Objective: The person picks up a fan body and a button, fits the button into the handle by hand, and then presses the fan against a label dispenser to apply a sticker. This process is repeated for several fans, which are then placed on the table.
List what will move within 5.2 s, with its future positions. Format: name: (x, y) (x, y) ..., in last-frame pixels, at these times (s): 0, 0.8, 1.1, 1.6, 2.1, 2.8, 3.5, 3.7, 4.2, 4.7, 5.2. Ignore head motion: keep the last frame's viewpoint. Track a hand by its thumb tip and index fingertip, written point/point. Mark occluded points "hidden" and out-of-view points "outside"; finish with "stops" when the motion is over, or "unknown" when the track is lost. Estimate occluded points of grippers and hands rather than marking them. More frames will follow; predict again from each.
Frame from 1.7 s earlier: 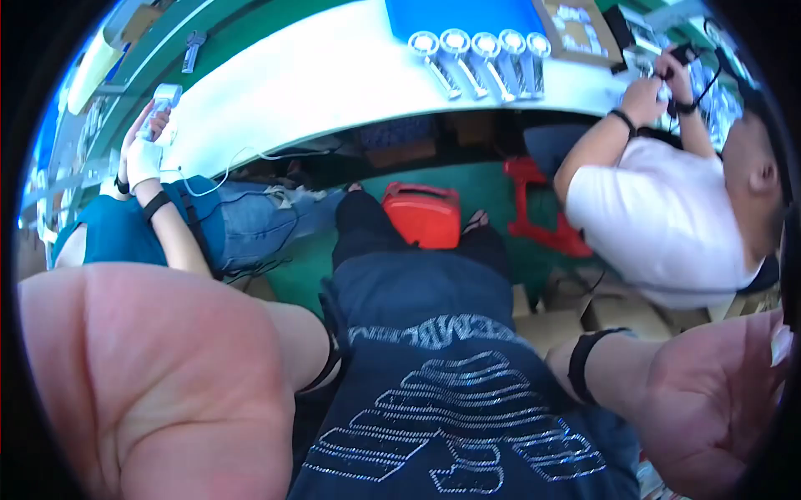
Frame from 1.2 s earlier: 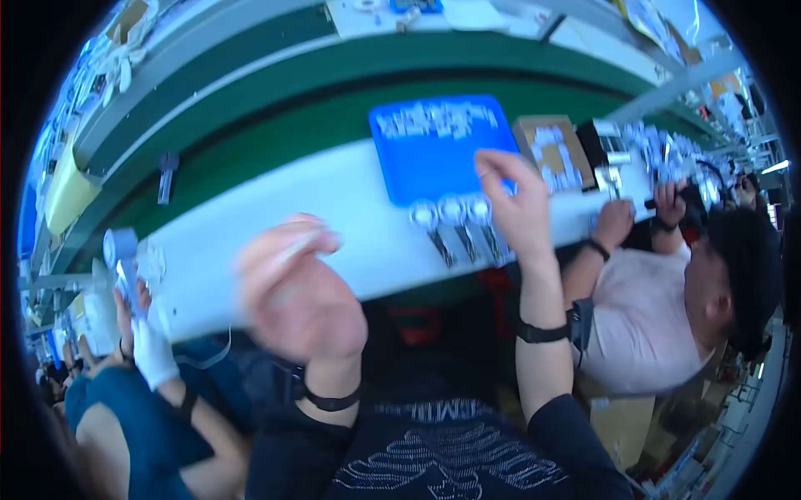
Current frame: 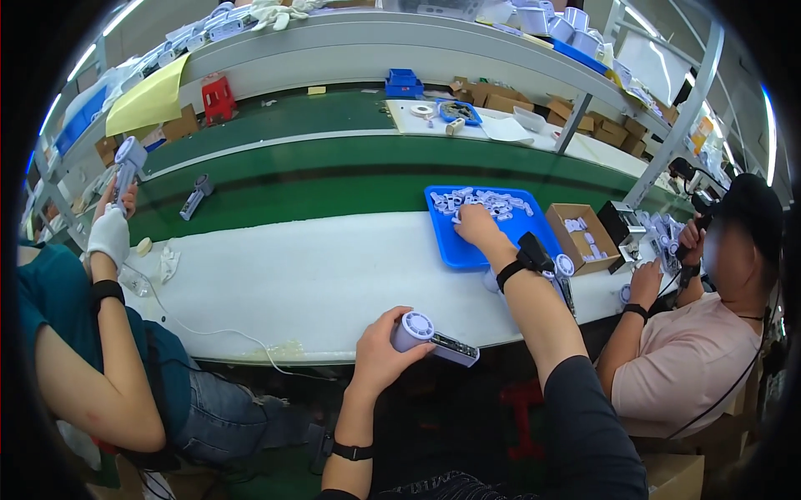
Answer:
lavender handheld fan: (432, 339) (437, 309) (433, 314) (436, 312) (436, 314) (438, 312) (399, 378) (395, 386) (335, 290) (310, 281) (310, 281)
lavender handheld fan: hidden hidden hidden hidden hidden (490, 291) (490, 291) (490, 291) (490, 291) (490, 291) (440, 314)
small lavender button piece: hidden (468, 298) (439, 311) (443, 315) (442, 320) (444, 315) (405, 404) (417, 419) (359, 349) (314, 284) (314, 284)
left hand: (428, 346)/(409, 313) (438, 319)/(434, 288) (441, 317)/(442, 299) (438, 321)/(444, 307) (432, 322)/(439, 309) (433, 330)/(441, 319) (427, 408)/(430, 363) (418, 416)/(434, 370) (347, 287)/(313, 267) (444, 293)/(443, 258) (430, 329)/(431, 296)
right hand: (458, 224)/(463, 219) (462, 306)/(463, 290) (448, 311)/(447, 301) (455, 319)/(452, 308) (455, 323)/(451, 311) (450, 337)/(456, 314) (418, 423)/(416, 391) (415, 421)/(418, 397) (466, 249)/(470, 249) (460, 211)/(461, 205) (483, 296)/(479, 291)

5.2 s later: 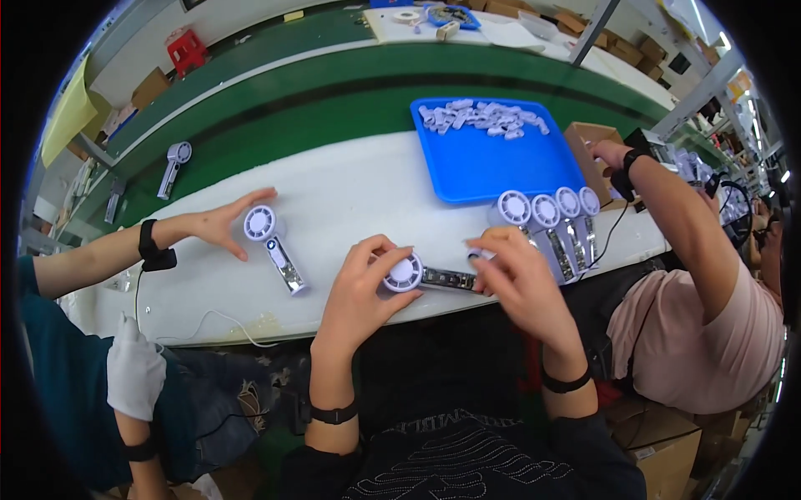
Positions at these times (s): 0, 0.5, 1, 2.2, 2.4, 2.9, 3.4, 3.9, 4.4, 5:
lavender handheld fan: (425, 275) (428, 279) (420, 272) (419, 273) (418, 273) (434, 309) (423, 299) (277, 233) (268, 240) (268, 240)
small lavender button piece: (481, 255) (439, 277) (438, 270) (436, 273) (439, 274) (440, 293) (442, 317) (282, 242) (271, 248) (271, 248)
left hand: (416, 291)/(414, 251) (424, 287)/(431, 270) (421, 282)/(429, 267) (424, 294)/(433, 266) (422, 292)/(429, 264) (424, 340)/(404, 275) (410, 314)/(418, 289) (269, 223)/(241, 220) (281, 275)/(256, 259) (499, 227)/(517, 197)
right hand: (479, 254)/(474, 245) (438, 282)/(442, 275) (443, 282)/(443, 267) (442, 289)/(444, 274) (443, 292)/(444, 275) (438, 355)/(444, 308) (431, 341)/(419, 331) (448, 134)/(453, 129) (450, 124)/(455, 120) (536, 261)/(565, 231)

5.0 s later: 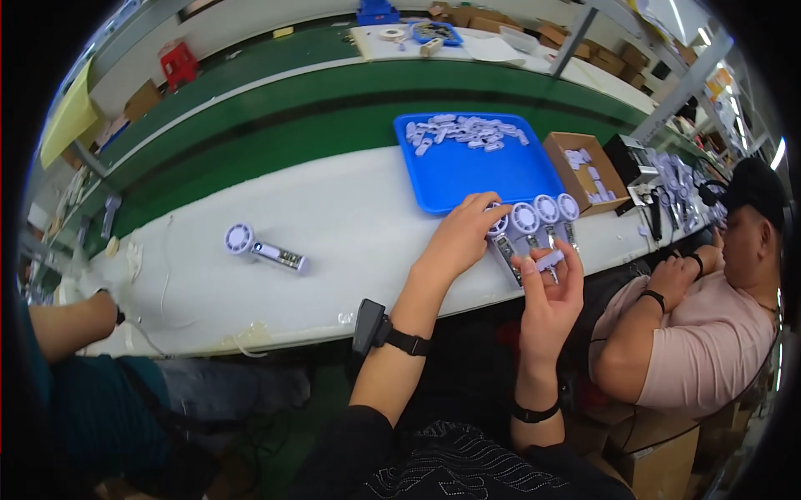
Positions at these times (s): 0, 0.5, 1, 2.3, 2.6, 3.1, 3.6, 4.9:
lavender handheld fan: (503, 237) (398, 295) (403, 269) hidden (408, 269) (382, 291) (362, 317) (364, 376)
small lavender button piece: (548, 260) (420, 296) hidden hidden hidden (399, 294) (383, 348) hidden
left hand: (487, 234)/(503, 204) (389, 311)/(388, 267) (406, 290)/(393, 247) (422, 236)/(416, 209) (409, 282)/(409, 266) (389, 307)/(394, 290) (368, 374)/(356, 314) (397, 417)/(416, 376)
right hand: (522, 263)/(550, 234) (421, 298)/(426, 288) (439, 270)/(435, 261) (419, 249)/(419, 238) (433, 266)/(425, 254) (411, 311)/(409, 290) (387, 370)/(386, 329) (374, 436)/(378, 389)

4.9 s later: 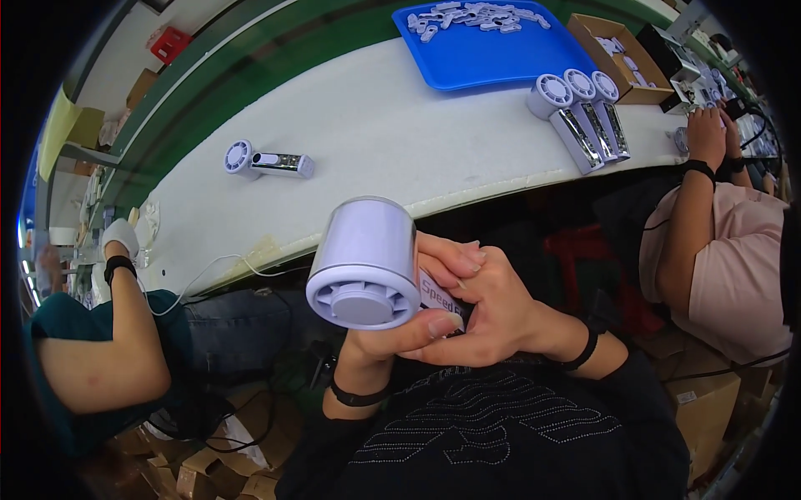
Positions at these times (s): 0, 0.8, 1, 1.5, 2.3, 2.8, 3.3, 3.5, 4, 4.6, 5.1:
lavender handheld fan: (390, 278) (394, 282) (398, 274) (394, 277) (415, 265) (415, 293) (432, 293) (433, 281) (417, 247) (330, 172) (294, 166)
small lavender button piece: hidden hidden (426, 319) (428, 314) (431, 308) (444, 319) (452, 312) (456, 310) (437, 265) (342, 165) (293, 158)
left hand: (429, 323)/(451, 274) (456, 360)/(463, 260) (433, 342)/(458, 268) (426, 309)/(447, 269) (431, 279)/(463, 251) (441, 329)/(470, 280) (467, 337)/(483, 280) (467, 325)/(479, 268) (398, 269)/(441, 226) (320, 185)/(277, 160) (285, 173)/(258, 163)
right hand: (405, 352)/(410, 294) (420, 342)/(422, 284) (420, 346)/(424, 292) (415, 332)/(421, 294) (413, 336)/(421, 303) (431, 340)/(427, 313) (439, 328)/(433, 293) (440, 325)/(431, 295) (425, 299)/(421, 296) (451, 91)/(456, 100) (438, 45)/(445, 42)

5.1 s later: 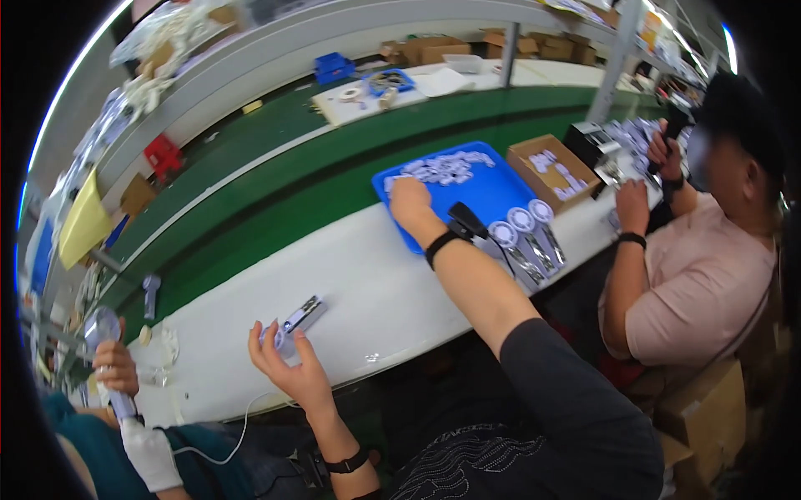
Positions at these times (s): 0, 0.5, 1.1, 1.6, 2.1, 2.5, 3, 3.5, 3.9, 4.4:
lavender handheld fan: (513, 250) (501, 250) (407, 312) (411, 312) (414, 316) (414, 318) stops
small lavender button piece: hidden (516, 289) (416, 311) (421, 313) (422, 317) stops
left hand: (292, 336)/(270, 328) (488, 253)/(492, 224) (405, 327)/(395, 296) (410, 323)/(412, 310) (411, 325)/(414, 313) (412, 327)/(415, 315) (410, 328)/(413, 317) (413, 326)/(414, 313) (411, 328)/(412, 313) (411, 334)/(415, 319)
right hand: (393, 198)/(397, 194) (516, 296)/(512, 278) (426, 308)/(419, 300) (428, 317)/(424, 305) (433, 322)/(428, 312) (434, 323)/(429, 311) (434, 327)/(430, 315) (433, 327)/(429, 313) (437, 326)/(434, 314) (434, 333)/(430, 314)

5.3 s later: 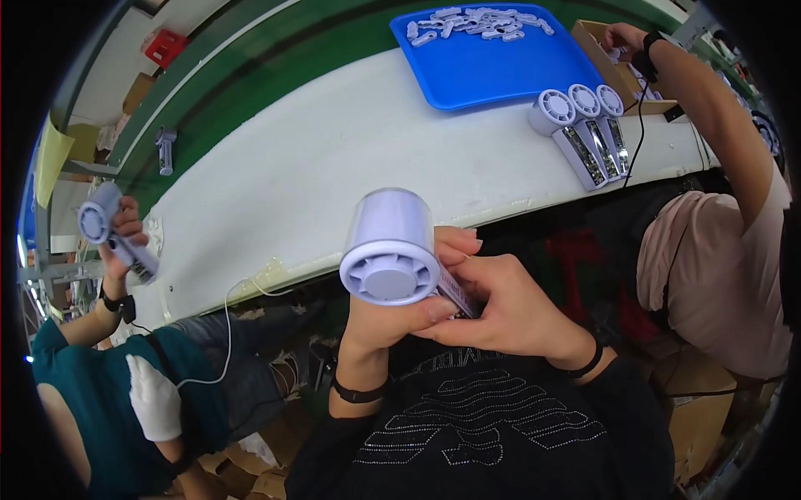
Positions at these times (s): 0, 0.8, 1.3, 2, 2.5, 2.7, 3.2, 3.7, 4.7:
lavender handheld fan: (407, 260) (421, 256) (421, 248) (410, 284) (399, 294) (408, 279) (403, 294) (390, 297) (398, 254)
small lavender button piece: hidden (446, 306) (439, 289) (427, 337) (426, 341) (424, 339) (419, 333) (414, 327) (440, 286)
left hand: (443, 314)/(453, 249) (442, 328)/(467, 244) (454, 305)/(463, 241) (457, 389)/(472, 269) (420, 347)/(442, 281) (439, 317)/(447, 276) (434, 335)/(447, 292) (376, 331)/(424, 257) (429, 275)/(438, 225)
right hand: (425, 334)/(426, 283) (417, 335)/(426, 293) (419, 315)/(437, 295) (423, 347)/(431, 313) (419, 372)/(430, 334) (411, 355)/(423, 323) (415, 365)/(424, 330) (433, 350)/(440, 276) (436, 310)/(434, 255)

